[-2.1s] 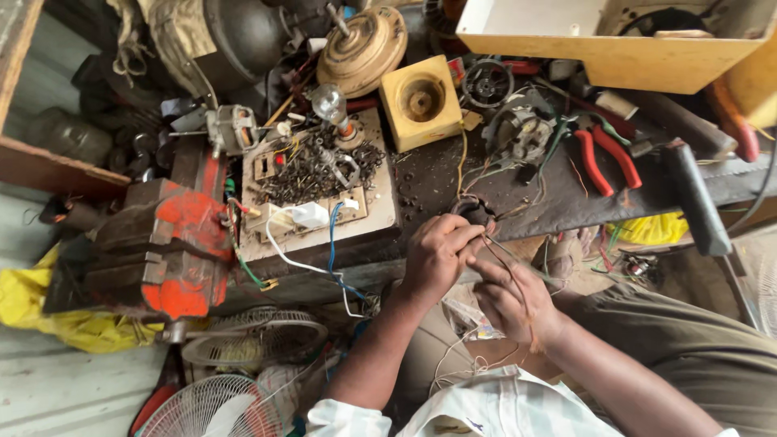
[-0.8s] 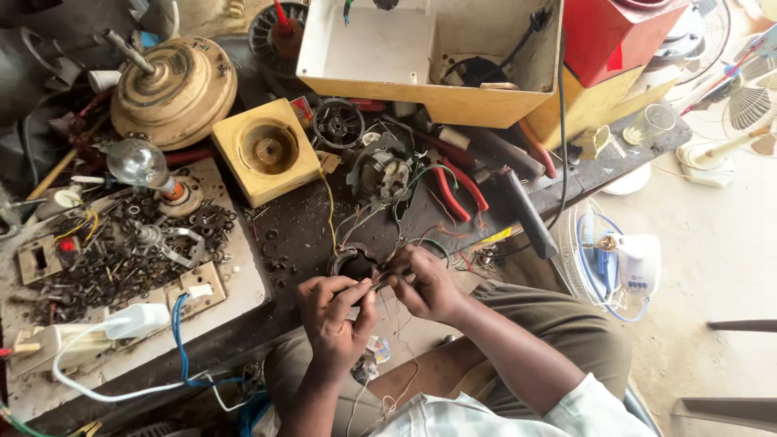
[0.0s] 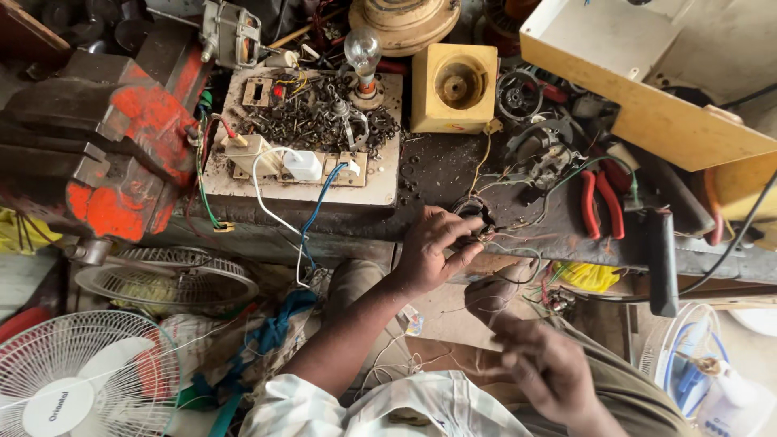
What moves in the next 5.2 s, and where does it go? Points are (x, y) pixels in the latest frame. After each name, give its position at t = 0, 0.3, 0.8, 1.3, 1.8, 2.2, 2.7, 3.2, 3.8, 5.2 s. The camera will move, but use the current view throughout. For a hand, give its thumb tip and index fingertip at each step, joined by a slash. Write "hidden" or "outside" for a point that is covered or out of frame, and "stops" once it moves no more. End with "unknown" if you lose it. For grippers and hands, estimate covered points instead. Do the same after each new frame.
dark round motor stator with lead wires: (474, 218) (476, 218) (476, 224) (475, 222) (473, 224) (477, 221) (476, 221) (473, 219) (473, 222) (461, 229)
white binding string: (483, 245) (492, 238) (491, 270) (478, 276) (480, 275) (472, 282) (466, 288) (460, 291) (472, 257) (438, 262)
left hand: (478, 247)/(477, 226) (481, 247)/(469, 227) (486, 254)/(476, 213) (476, 234)/(464, 232) (477, 255)/(464, 210) (478, 261)/(483, 221) (478, 262)/(479, 218) (476, 255)/(471, 215) (478, 248)/(478, 239) (460, 271)/(461, 215)
right hand: (508, 351)/(507, 346) (523, 242)/(526, 237) (505, 203)/(512, 201) (506, 223)/(511, 221) (518, 211)/(522, 205) (512, 227)/(513, 221) (497, 224)/(497, 214) (484, 239)/(478, 225) (474, 297)/(479, 278) (476, 275)/(481, 269)

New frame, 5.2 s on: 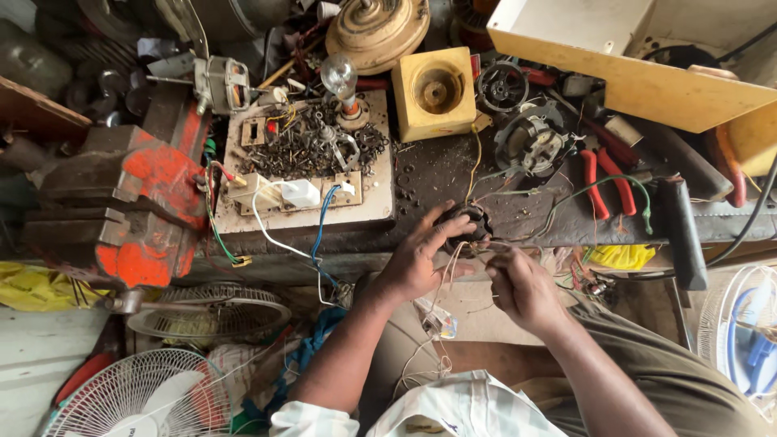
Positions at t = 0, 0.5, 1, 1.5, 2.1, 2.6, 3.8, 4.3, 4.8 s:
dark round motor stator with lead wires: (466, 228) (471, 216) stops
white binding string: (452, 263) (464, 249) (485, 268) (456, 254) (488, 277) (469, 259) (454, 252) (452, 255) (463, 265)
left hand: (472, 270)/(463, 215) (488, 251)/(457, 206) (484, 266)/(457, 208) (485, 274)/(462, 209) stops
right hand: (492, 271)/(495, 265) (504, 241)/(507, 235) (507, 328)/(507, 322) (506, 286)/(512, 276) (489, 334)/(486, 329) (489, 274)/(493, 255) (484, 285)/(488, 283) (472, 269)/(474, 255) (487, 348)/(484, 342)

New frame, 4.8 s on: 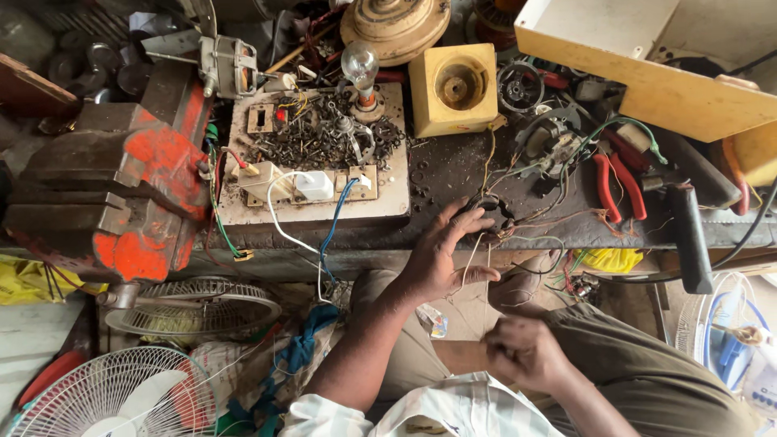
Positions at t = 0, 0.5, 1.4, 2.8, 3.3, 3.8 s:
white binding string: (469, 265) (468, 256) (468, 259) (471, 255) (488, 274) (475, 279)
right hand: (492, 348)/(489, 343) (486, 278)/(491, 266) (482, 273)/(487, 268) (483, 266)/(490, 254) (483, 327)/(484, 323) (511, 295)/(514, 285)

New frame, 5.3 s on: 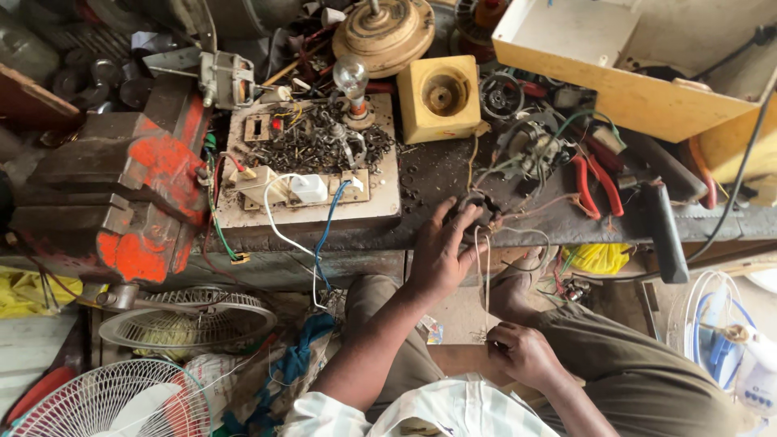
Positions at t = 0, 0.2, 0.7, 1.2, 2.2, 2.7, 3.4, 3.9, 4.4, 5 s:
white binding string: (487, 277) (491, 280) (466, 289) (463, 290) (415, 246) (338, 317) (414, 292) (422, 305) (418, 305) (434, 268)
left hand: (484, 249)/(471, 206) (495, 257)/(472, 206) (476, 274)/(468, 220) (473, 295)/(479, 274) (395, 291)/(397, 255) outside (362, 310)/(360, 284) (378, 326)/(376, 296) (365, 331)/(364, 308) (396, 305)/(400, 288)
right hand: (493, 352)/(492, 341) (494, 365)/(496, 359) (499, 364)/(499, 353) (496, 367)/(493, 356) (495, 368)/(493, 357) (493, 371)/(493, 359) (497, 341)/(499, 326) (495, 357)/(497, 339) (506, 361)/(505, 347) (474, 279)/(483, 267)

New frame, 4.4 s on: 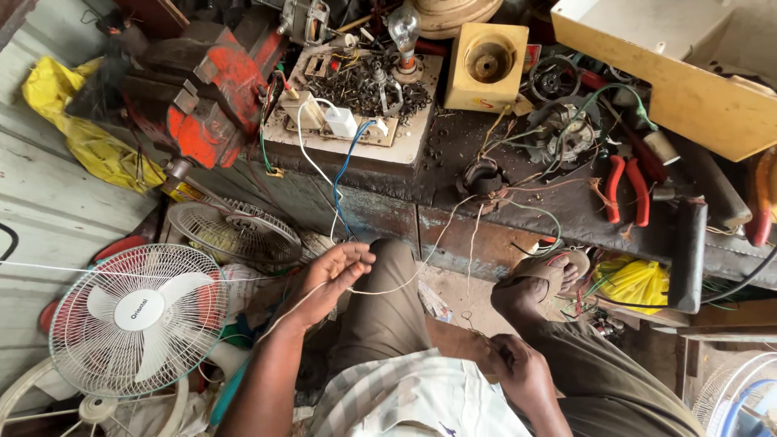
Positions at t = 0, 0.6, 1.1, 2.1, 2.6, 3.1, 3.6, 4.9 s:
white binding string: (419, 269) (440, 236) (437, 225) (434, 222) (448, 228) (442, 218) (434, 224) (461, 222)
left hand: (359, 269)/(366, 252) (393, 257)/(404, 245) (363, 242)/(380, 232) (374, 244)/(394, 234) (398, 224)/(411, 215) (401, 249)/(419, 220) (381, 250)/(401, 235) (446, 243)/(455, 241)
right hand: (492, 354)/(496, 342) (478, 258)/(491, 251) (481, 262)/(483, 258) (480, 240)/(487, 238) (473, 333)/(474, 327) (488, 299)/(496, 291) (480, 262)/(483, 258) (472, 250)/(475, 247)

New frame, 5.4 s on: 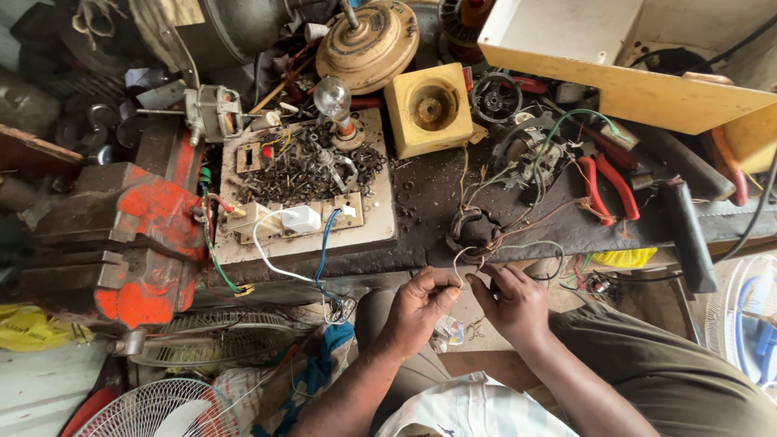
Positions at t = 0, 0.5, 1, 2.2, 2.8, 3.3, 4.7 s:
white binding string: (458, 262) (477, 268) (473, 269) (475, 266) (478, 264) (473, 280) (476, 273)
left hand: (456, 292)/(461, 289) (463, 278)/(467, 274) (469, 286)/(465, 263) (473, 289)/(475, 276) (474, 286)/(477, 274) (468, 277)/(470, 271) (472, 277)/(473, 270)
right hand: (476, 279)/(482, 270) (480, 309)/(484, 304) (464, 324)/(465, 316) (498, 300)/(498, 290) (490, 290)/(485, 272) (492, 300)/(496, 286) (501, 223)/(500, 215)

